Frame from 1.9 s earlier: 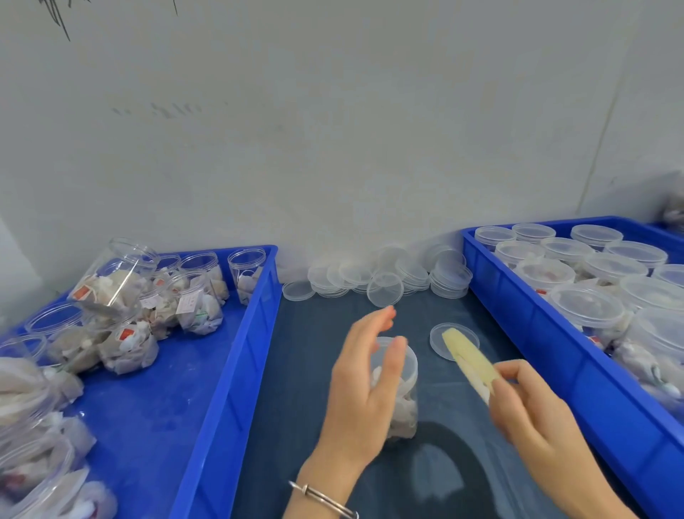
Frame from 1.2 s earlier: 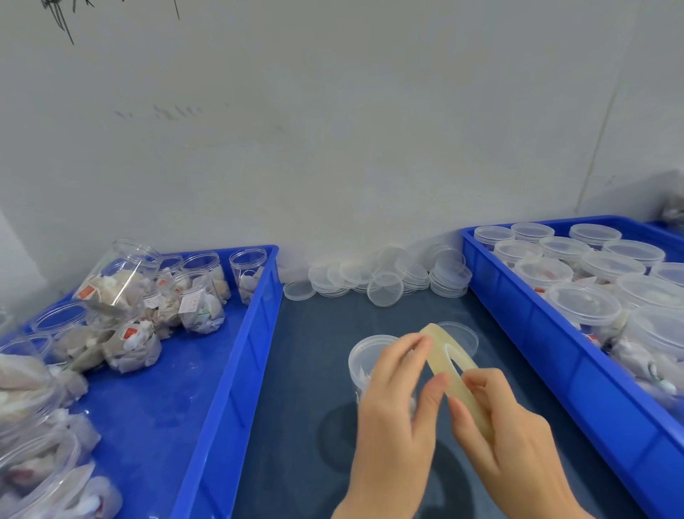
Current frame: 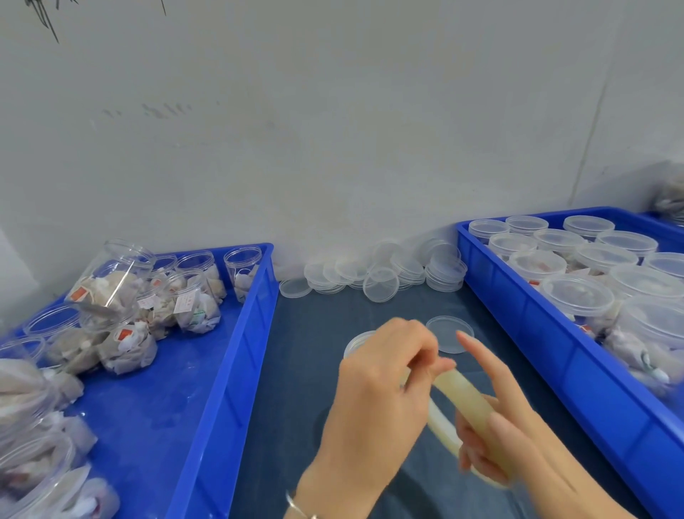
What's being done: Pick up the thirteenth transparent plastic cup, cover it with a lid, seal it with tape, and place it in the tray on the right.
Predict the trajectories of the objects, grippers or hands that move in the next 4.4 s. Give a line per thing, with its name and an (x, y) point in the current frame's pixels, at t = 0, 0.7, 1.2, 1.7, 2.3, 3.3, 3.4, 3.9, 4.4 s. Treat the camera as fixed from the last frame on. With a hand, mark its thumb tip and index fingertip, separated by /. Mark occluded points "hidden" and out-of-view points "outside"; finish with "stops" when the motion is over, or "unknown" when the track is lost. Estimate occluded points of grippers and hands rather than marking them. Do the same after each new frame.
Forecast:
roll of clear yellowish tape: (460, 423) (494, 371) (479, 369) (476, 373) (474, 366) (473, 356) (470, 356) (499, 336) (435, 301)
lidded clear plastic cup of sachets: (369, 375) (369, 375) (369, 375) (369, 375) (378, 383) (382, 381) (377, 382) (374, 385) (373, 387)
left hand: (446, 349)/(428, 366) (362, 401)/(347, 416) (358, 398)/(343, 410) (355, 395)/(342, 409) (359, 388)/(339, 380) (410, 393)/(364, 362) (403, 396)/(360, 362) (391, 402)/(354, 364) (380, 406)/(350, 366)
right hand: (472, 415)/(451, 346) (443, 377)/(423, 353) (431, 369)/(414, 348) (428, 373)/(410, 349) (431, 402)/(409, 360) (418, 367)/(422, 316) (443, 375)/(457, 366) (496, 353)/(527, 360) (411, 317)/(436, 317)

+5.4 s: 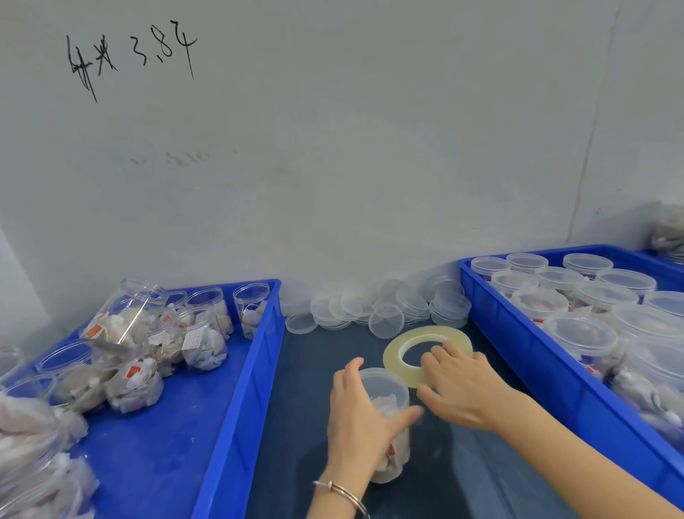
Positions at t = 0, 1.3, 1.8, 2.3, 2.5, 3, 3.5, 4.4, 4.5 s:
roll of clear yellowish tape: (427, 355) (425, 362) (427, 347) (422, 358) (420, 359) (445, 376) (448, 409) (432, 442) (432, 442)
lidded clear plastic cup of sachets: (384, 425) (375, 427) (380, 421) (369, 419) (364, 415) (373, 404) (350, 380) (475, 331) (547, 322)
left hand: (424, 407)/(364, 352) (360, 423)/(395, 373) (425, 400)/(393, 373) (391, 382)/(387, 367) (394, 380)/(387, 366) (394, 377)/(393, 360) (353, 340)/(351, 335) (498, 320)/(489, 302) (569, 312)/(562, 284)
right hand: (416, 376)/(434, 377) (417, 380)/(418, 379) (407, 370)/(430, 368) (396, 375)/(421, 379) (397, 376)/(419, 382) (403, 377)/(419, 388) (400, 425)/(426, 444) (468, 373)/(503, 294) (518, 345)/(560, 286)

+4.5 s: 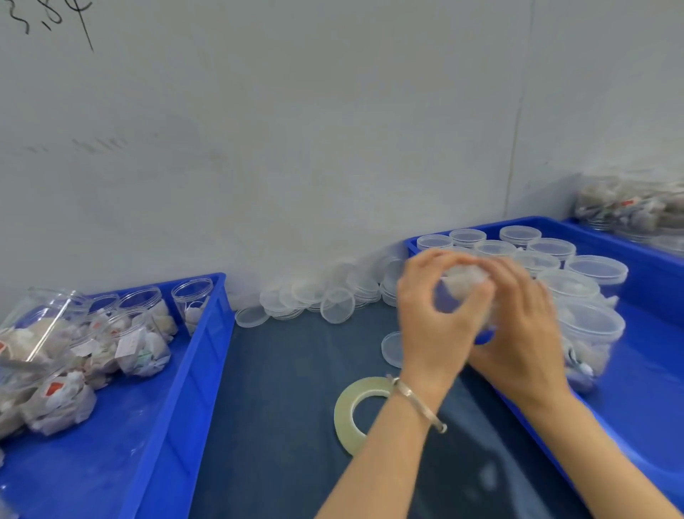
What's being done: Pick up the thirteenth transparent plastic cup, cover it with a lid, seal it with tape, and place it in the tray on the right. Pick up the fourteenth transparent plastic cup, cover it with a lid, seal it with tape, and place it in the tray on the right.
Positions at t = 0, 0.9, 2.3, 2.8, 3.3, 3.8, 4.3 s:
lidded clear plastic cup of sachets: (466, 294) (567, 333) (551, 334) stops
clear plastic cup of sachets with red label: (37, 332) (37, 332) (37, 332) (37, 332) (47, 323) (28, 323) (250, 288)
right hand: (446, 319)/(480, 258) (528, 343)/(593, 305) (369, 316)/(360, 272) (109, 426)/(98, 373) (112, 431)/(101, 391) (105, 422)/(100, 384) (317, 435)/(310, 399)

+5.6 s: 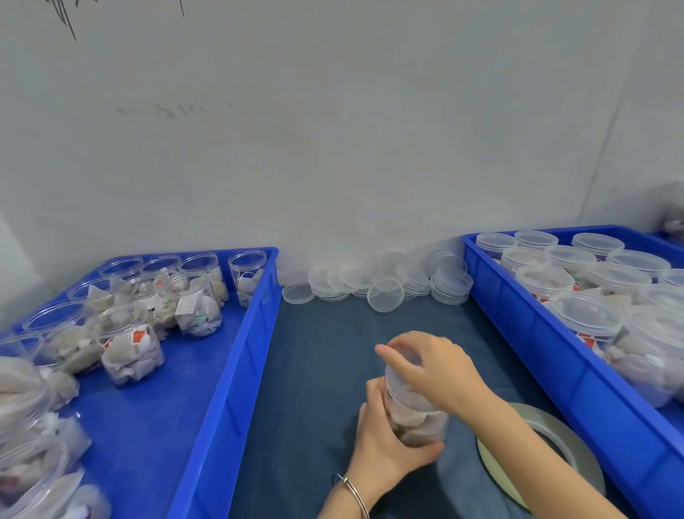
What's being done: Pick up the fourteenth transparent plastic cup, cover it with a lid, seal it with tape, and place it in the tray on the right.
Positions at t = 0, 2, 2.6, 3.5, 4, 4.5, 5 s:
roll of clear yellowish tape: (541, 458) (541, 458) (512, 425) (508, 447) (508, 456) (515, 467) (475, 474)
left hand: (445, 448)/(402, 384) (474, 468)/(407, 361) (492, 425)/(479, 377) (469, 396)/(481, 371) (460, 373)/(490, 377) (496, 450)/(484, 396) (480, 474)/(482, 477)
right hand: (379, 347)/(384, 340) (466, 378)/(462, 345) (519, 418)/(525, 452) (502, 477)/(512, 467) (483, 508)/(498, 482) (502, 499)/(503, 482) (490, 453)/(493, 475)

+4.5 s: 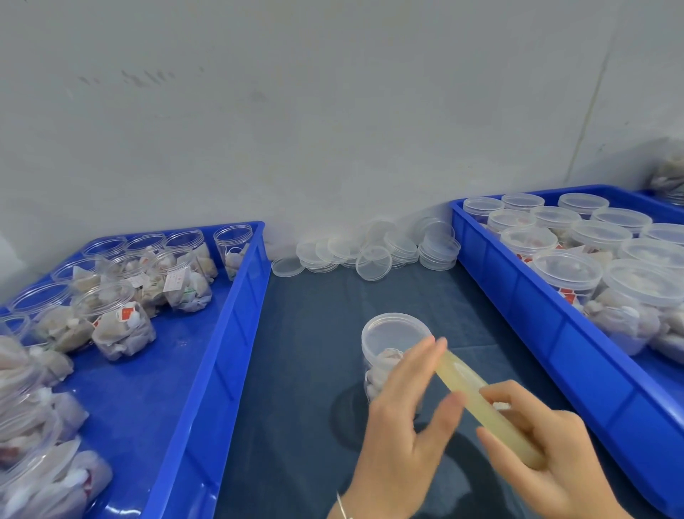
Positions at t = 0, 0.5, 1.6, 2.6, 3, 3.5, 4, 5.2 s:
roll of clear yellowish tape: (487, 408) (452, 418) (454, 394) (458, 406) (479, 406) (521, 364) (509, 357) (477, 337)
left hand: (468, 392)/(460, 346) (455, 417)/(458, 420) (433, 389)/(441, 394) (447, 384)/(446, 398) (434, 358)/(424, 370) (371, 381)/(371, 389) (364, 372)/(365, 379) (360, 335)/(367, 311)
right hand: (475, 437)/(475, 421) (466, 398)/(469, 419) (468, 415)/(428, 372) (463, 427)/(426, 383) (491, 408)/(473, 336) (462, 380)/(445, 333) (448, 368)/(433, 325) (424, 359)/(418, 333)

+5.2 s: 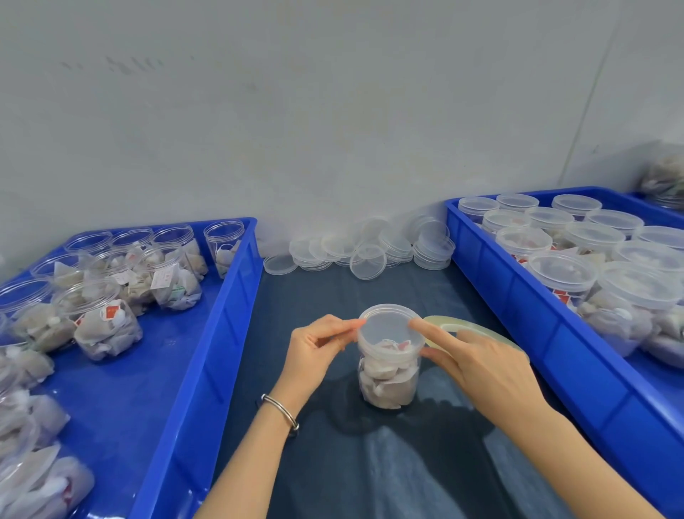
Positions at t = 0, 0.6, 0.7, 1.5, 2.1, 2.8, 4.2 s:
roll of clear yellowish tape: (473, 339) (452, 392) (451, 393) (418, 306) (419, 315) (439, 306) (413, 312)
clear plastic cup of sachets with red label: (389, 357) (374, 366) (367, 371) (368, 391) (363, 389) (363, 379) (346, 362)
round translucent plastic lid: (390, 330) (373, 340) (365, 344) (369, 362) (355, 355) (358, 349) (345, 336)
left hand: (354, 336)/(363, 312) (393, 387)/(366, 338) (386, 393)/(361, 342) (374, 418)/(361, 358) (411, 369)/(368, 329) (368, 386)/(399, 329) (380, 334)/(371, 316)
right hand: (420, 361)/(414, 334) (457, 406)/(462, 410) (465, 400)/(486, 420) (395, 325)/(425, 327) (403, 340)/(417, 337) (424, 325)/(446, 326) (390, 335)/(407, 334)

